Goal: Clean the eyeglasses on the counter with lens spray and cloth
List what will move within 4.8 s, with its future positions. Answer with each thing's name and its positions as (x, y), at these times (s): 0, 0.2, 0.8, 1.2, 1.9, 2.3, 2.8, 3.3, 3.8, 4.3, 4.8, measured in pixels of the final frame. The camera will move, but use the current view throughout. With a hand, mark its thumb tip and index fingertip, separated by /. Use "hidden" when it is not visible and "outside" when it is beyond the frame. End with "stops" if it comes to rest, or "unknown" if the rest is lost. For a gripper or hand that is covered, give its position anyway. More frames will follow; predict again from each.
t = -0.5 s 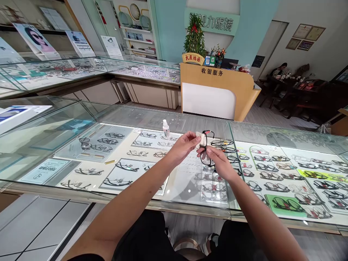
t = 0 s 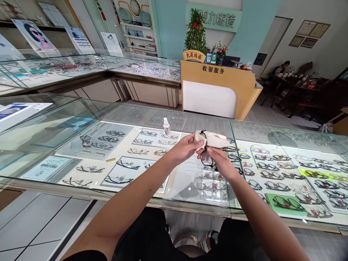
cream lens cleaning cloth: (210, 140) (208, 140) (207, 142) (207, 141) (207, 142) (207, 143) (208, 140) (207, 141) (206, 143) (207, 144) (201, 134)
left hand: (206, 142)/(203, 145) (206, 145)/(202, 145) (203, 138)/(200, 145) (203, 140)/(201, 145) (201, 134)/(203, 144) (207, 140)/(203, 143) (207, 146)/(204, 143) (203, 138)/(202, 146) (203, 136)/(201, 148) (208, 145)/(207, 142) (198, 129)/(202, 136)
right hand: (207, 148)/(198, 156) (208, 147)/(198, 153) (208, 148)/(199, 156) (210, 147)/(200, 155) (207, 149)/(199, 157) (204, 151)/(197, 159) (208, 148)/(200, 155) (209, 148)/(200, 155) (206, 149)/(198, 157) (205, 151)/(197, 158) (213, 145)/(204, 150)

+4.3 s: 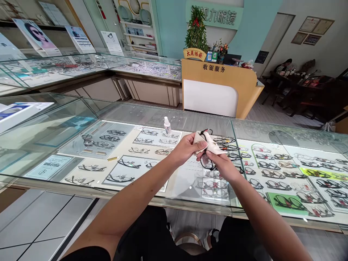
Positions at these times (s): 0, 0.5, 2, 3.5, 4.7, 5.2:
black-framed eyeglasses: (206, 149) (213, 145) (212, 145) (210, 144) (205, 159) (208, 141)
cream lens cleaning cloth: (208, 143) (202, 133) (211, 158) (215, 157) (195, 162) (202, 150)
left hand: (209, 144)/(207, 141) (198, 128)/(203, 135) (217, 151)/(205, 156) (217, 152)/(210, 153) (201, 144)/(198, 154) (208, 154)/(199, 156)
right hand: (206, 150)/(197, 157) (214, 144)/(205, 149) (214, 146)/(210, 146) (213, 144)/(210, 144) (220, 149)/(207, 144) (217, 145)/(211, 144)

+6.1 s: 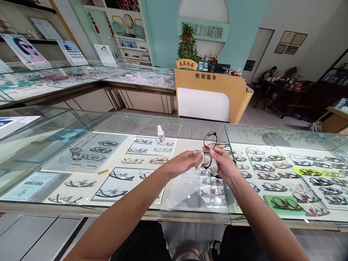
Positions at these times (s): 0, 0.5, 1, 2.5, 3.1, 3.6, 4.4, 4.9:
black-framed eyeglasses: (209, 150) (207, 152) (207, 150) (206, 148) (206, 148) (206, 147) (206, 147) (220, 139)
cream lens cleaning cloth: hidden (211, 163) (206, 164) (202, 164) (201, 166) (206, 164) (202, 165) (187, 147)
left hand: (203, 152)/(194, 165) (210, 157)/(200, 165) (210, 156)/(203, 164) (205, 151)/(198, 162) (205, 151)/(199, 160) (209, 154)/(204, 157) (204, 150)/(198, 160) (188, 137)/(187, 142)
right hand: (209, 150)/(206, 148) (206, 153)/(204, 152) (207, 150)/(204, 154) (206, 149)/(201, 153) (205, 151)/(201, 153) (206, 150)/(203, 153) (206, 150)/(204, 151) (224, 140)/(221, 142)

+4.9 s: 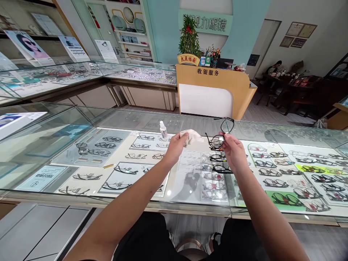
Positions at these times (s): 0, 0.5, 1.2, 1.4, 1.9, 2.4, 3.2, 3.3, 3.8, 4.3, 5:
black-framed eyeglasses: (222, 134) (223, 133) (222, 133) (221, 133) (212, 136) (203, 143) (213, 141) (212, 142) (210, 141) (225, 113) hidden
cream lens cleaning cloth: (191, 136) (186, 137) (193, 148) (189, 152) stops
left hand: (190, 132)/(189, 138) (185, 139)/(189, 136) (194, 149)/(189, 144) (192, 153)/(187, 149) (203, 148)/(206, 149) unknown
right hand: (226, 135)/(223, 137) (226, 135)/(223, 137) (223, 136)/(221, 140) (222, 137)/(220, 140) (211, 144)/(207, 143) (208, 147)/(202, 144) (216, 143)/(212, 141) (215, 144)/(211, 143) (213, 144)/(215, 134) (235, 139)/(273, 109) unknown

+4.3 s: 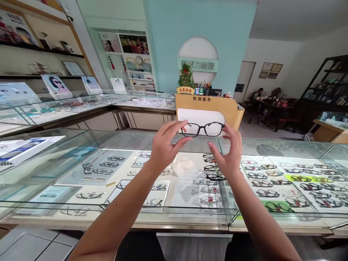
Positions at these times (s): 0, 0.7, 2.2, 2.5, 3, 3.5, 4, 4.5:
black-framed eyeglasses: (202, 129) (243, 95) (256, 108) (250, 108) (225, 114) (209, 128) (200, 141) (197, 146)

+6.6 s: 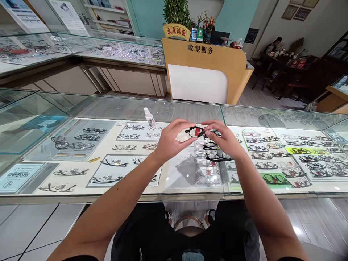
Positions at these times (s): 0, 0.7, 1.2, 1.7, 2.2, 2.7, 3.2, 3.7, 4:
black-framed eyeglasses: (200, 132) (199, 125) (195, 124) (198, 118) (211, 120) (213, 122) stops
left hand: (197, 138)/(196, 125) (199, 134)/(197, 134) (196, 129)/(194, 130) (197, 118)/(195, 121) (211, 121)/(211, 121) (215, 119)/(213, 119) (173, 220)/(173, 228) (147, 201)/(147, 201) (149, 194)/(153, 194)
right hand: (205, 132)/(203, 134) (203, 129)/(201, 129) (197, 135)/(192, 130) (241, 116)/(240, 112) (245, 114)/(243, 119) (245, 112)/(241, 119) (258, 116)/(239, 120) (254, 118)/(241, 123) (253, 117)/(241, 124)

